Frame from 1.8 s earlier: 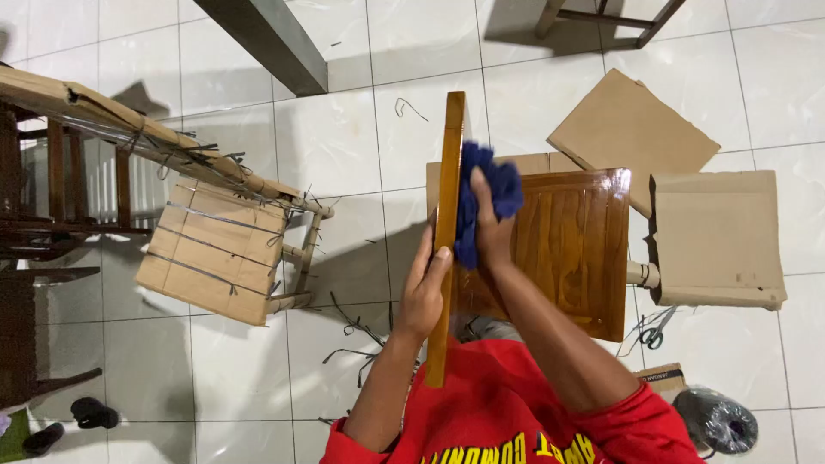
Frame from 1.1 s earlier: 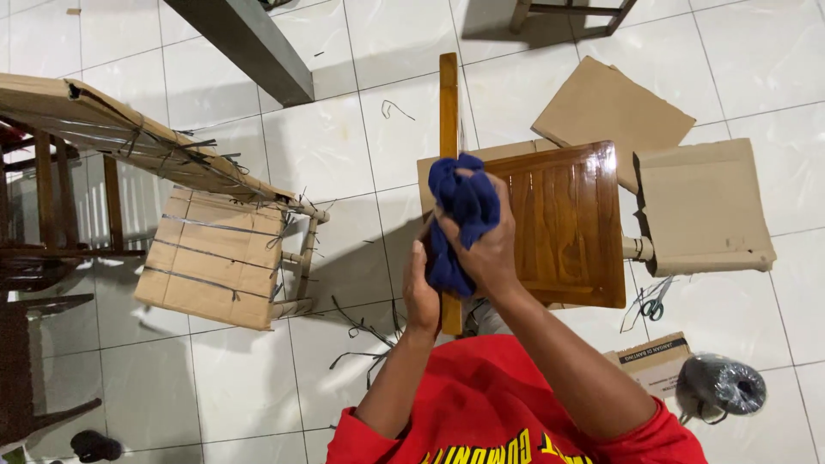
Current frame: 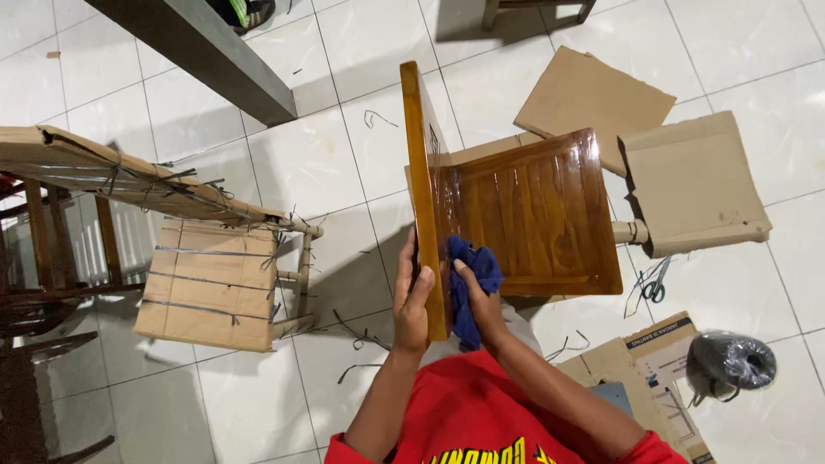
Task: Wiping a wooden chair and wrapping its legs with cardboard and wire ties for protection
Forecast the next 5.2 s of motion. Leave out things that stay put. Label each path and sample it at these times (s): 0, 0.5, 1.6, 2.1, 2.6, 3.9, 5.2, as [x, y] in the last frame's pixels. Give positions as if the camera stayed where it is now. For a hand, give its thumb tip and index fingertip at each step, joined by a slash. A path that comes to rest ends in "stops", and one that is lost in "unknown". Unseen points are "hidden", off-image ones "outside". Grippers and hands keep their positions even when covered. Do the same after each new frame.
blue cloth: [474, 277] [454, 271] [415, 121] [445, 232] [478, 289] [465, 233] [455, 230]
glossy wooden chair: [511, 219] [505, 218] [495, 230] [523, 224] [511, 228] [507, 207] [510, 235]
left hand: [427, 265]/[413, 230] [420, 274]/[412, 238] [412, 272]/[407, 240] [406, 263]/[418, 228] [445, 276]/[419, 237] [436, 294]/[421, 239] [418, 330]/[399, 275]
right hand: [448, 257]/[454, 244] [422, 271]/[425, 250] [388, 126]/[417, 104] [420, 237]/[444, 201] [455, 282]/[455, 270] [450, 228]/[446, 201] [452, 214]/[450, 220]

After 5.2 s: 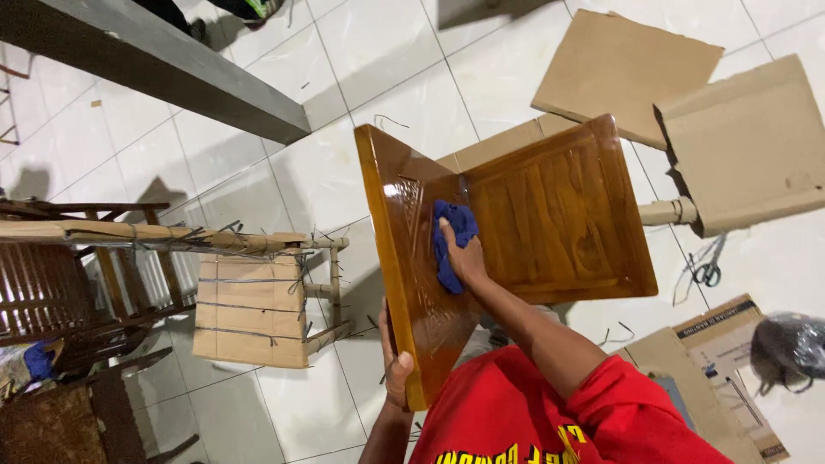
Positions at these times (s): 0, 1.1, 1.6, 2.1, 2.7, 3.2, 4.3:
blue cloth: [451, 238] [496, 340] [606, 343] [741, 298] [766, 286] [765, 292] [708, 189]
glossy wooden chair: [503, 238] [450, 257] [482, 240] [462, 207] stops
left hand: [411, 356]/[392, 298] [370, 338]/[342, 277] [384, 322]/[364, 281] [486, 342]/[483, 330] [556, 354]/[551, 350] [545, 352]/[540, 347] unknown
right hand: [443, 224]/[447, 228] [475, 312]/[488, 316] [601, 308]/[590, 314] [739, 262]/[720, 275] [759, 251]/[739, 265] [760, 256]/[744, 269] [695, 169]/[694, 184]

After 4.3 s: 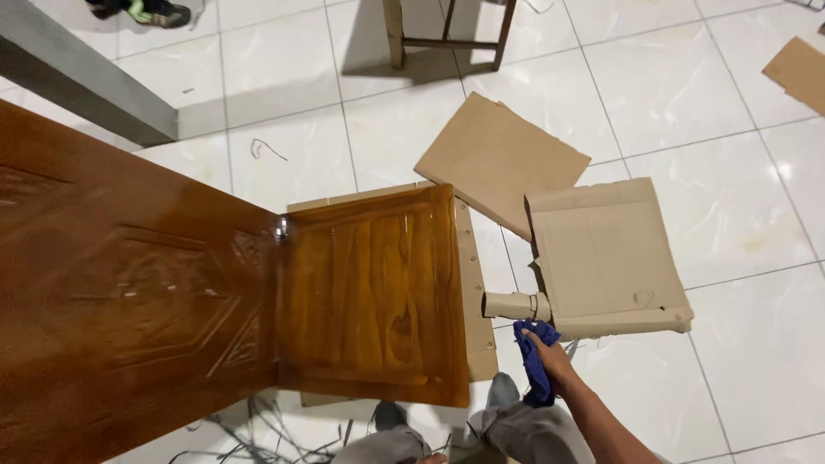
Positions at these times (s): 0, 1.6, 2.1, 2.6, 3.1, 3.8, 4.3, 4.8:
blue cloth: [535, 361] [483, 315] [479, 299] [495, 307] [511, 359] [558, 402] [541, 404] [541, 404]
glossy wooden chair: [303, 299] [303, 299] [303, 299] [335, 270] [337, 271] [341, 282] [333, 275] [339, 285]
right hand: [528, 333]/[526, 348] [469, 299]/[475, 299] [465, 288]/[476, 285] [480, 296]/[492, 295] [501, 348]/[508, 338] [537, 389]/[543, 376] [539, 353]/[547, 339] [551, 337]/[553, 333]

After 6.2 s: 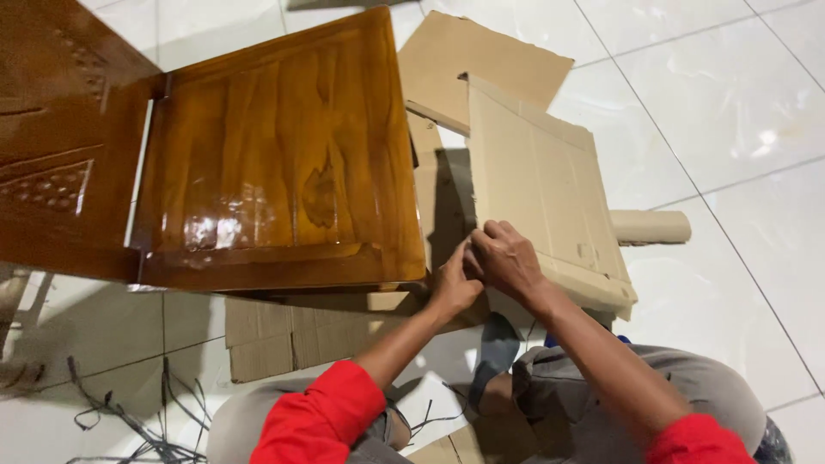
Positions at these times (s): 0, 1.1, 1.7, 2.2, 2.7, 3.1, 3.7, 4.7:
glossy wooden chair: [245, 168] [245, 168] [245, 168] [245, 168] [245, 168] [245, 168] [115, 180] [80, 154]
creased cardboard seat cover: [541, 200] [462, 205] [488, 186] [441, 148] [339, 168] [324, 166] [324, 176] [288, 197]
left hand: [480, 286]/[474, 243] [390, 251]/[392, 213] [395, 261]/[401, 220] [290, 280]/[280, 234] [193, 332]/[174, 309] [216, 319]/[151, 325] [272, 261]/[247, 297] [210, 262]/[157, 290]
right hand: [470, 247]/[484, 247] [519, 269]/[532, 293] [552, 253]/[563, 274] [557, 227]/[559, 223] [484, 184]/[485, 167] [440, 198]/[462, 179] [435, 205]/[449, 182] [346, 273]/[367, 254]

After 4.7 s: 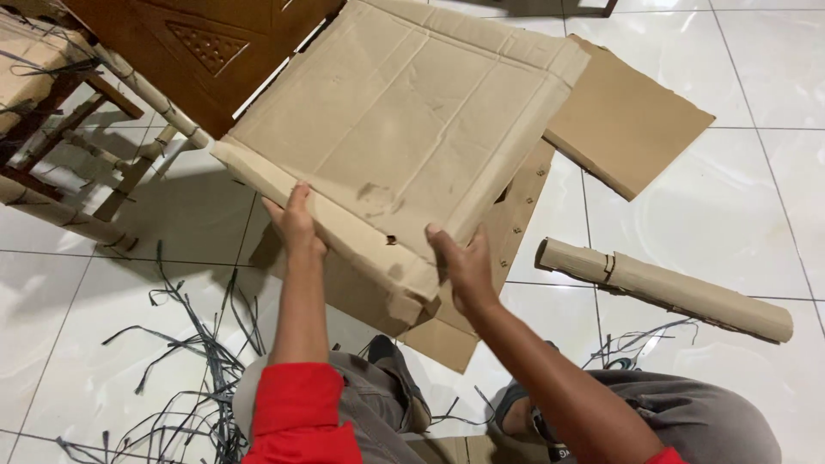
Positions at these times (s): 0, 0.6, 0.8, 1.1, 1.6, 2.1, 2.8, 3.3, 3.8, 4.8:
glossy wooden chair: [245, 64] [354, 134] stops
creased cardboard seat cover: [402, 144] [448, 163] [628, 151] [687, 199] [682, 214] [648, 167] [631, 183] stops
rolled cardboard sleeve: [696, 296] [696, 296] [696, 296] [696, 296] [696, 296] [696, 296] [735, 251] [711, 279] [685, 270] [387, 309]
left hand: [315, 184]/[264, 194] [372, 201]/[296, 196] [514, 236]/[479, 181] [537, 279]/[534, 250] [503, 293]/[499, 280] [496, 302]/[491, 292] [493, 305]/[490, 297] [498, 301]/[496, 289] [537, 298]/[540, 275] [407, 301]/[397, 293]
right hand: [429, 230]/[451, 222] [535, 253]/[569, 236] [650, 279]/[675, 264] [690, 309]/[704, 303] [647, 266]/[654, 263] [600, 239]/[617, 220] [622, 289]/[605, 269] [612, 283]/[598, 269] [665, 196]/[652, 184] [423, 296]/[421, 276]

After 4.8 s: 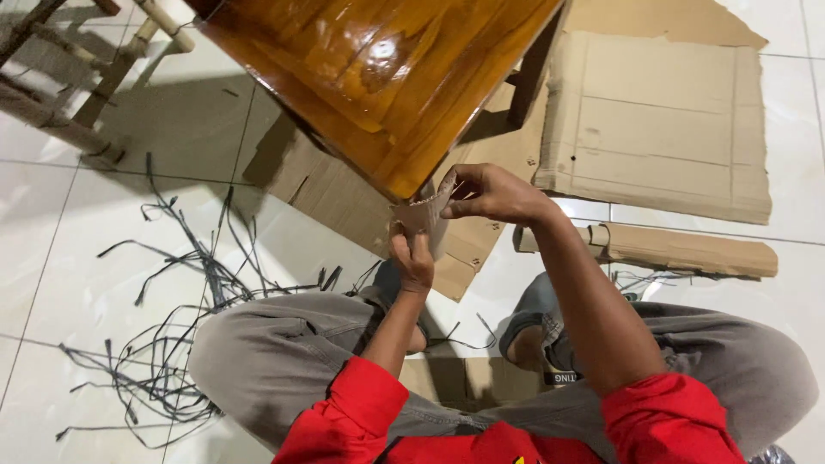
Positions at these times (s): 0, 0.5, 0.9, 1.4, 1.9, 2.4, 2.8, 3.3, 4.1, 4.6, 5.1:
rolled cardboard sleeve: [420, 219] [406, 218] [407, 213] [410, 209] [413, 212] [419, 207] [416, 198] [416, 198] [416, 198] [416, 198] [407, 199]
black wire tie: [487, 329] [487, 329] [487, 329] [487, 329] [487, 329] [487, 329] [479, 331] [486, 276] [459, 270] [452, 267] [449, 226]
left hand: [424, 231]/[413, 222] [407, 217]/[388, 195] [421, 218]/[396, 185] [424, 217]/[397, 189] [434, 225]/[394, 196] [425, 250]/[407, 239] [447, 267]/[440, 255] [448, 272]/[447, 259] [464, 238]/[464, 238] [422, 228]/[424, 232] [423, 215]/[383, 200]
right hand: [448, 218]/[445, 198] [423, 209]/[430, 171] [416, 215]/[428, 183] [421, 218]/[433, 182] [429, 222]/[435, 201] [477, 258]/[481, 254] [494, 309]/[495, 308] [491, 274]/[491, 273] [479, 245]/[465, 254] [486, 243]/[497, 251] [488, 196]/[484, 198]

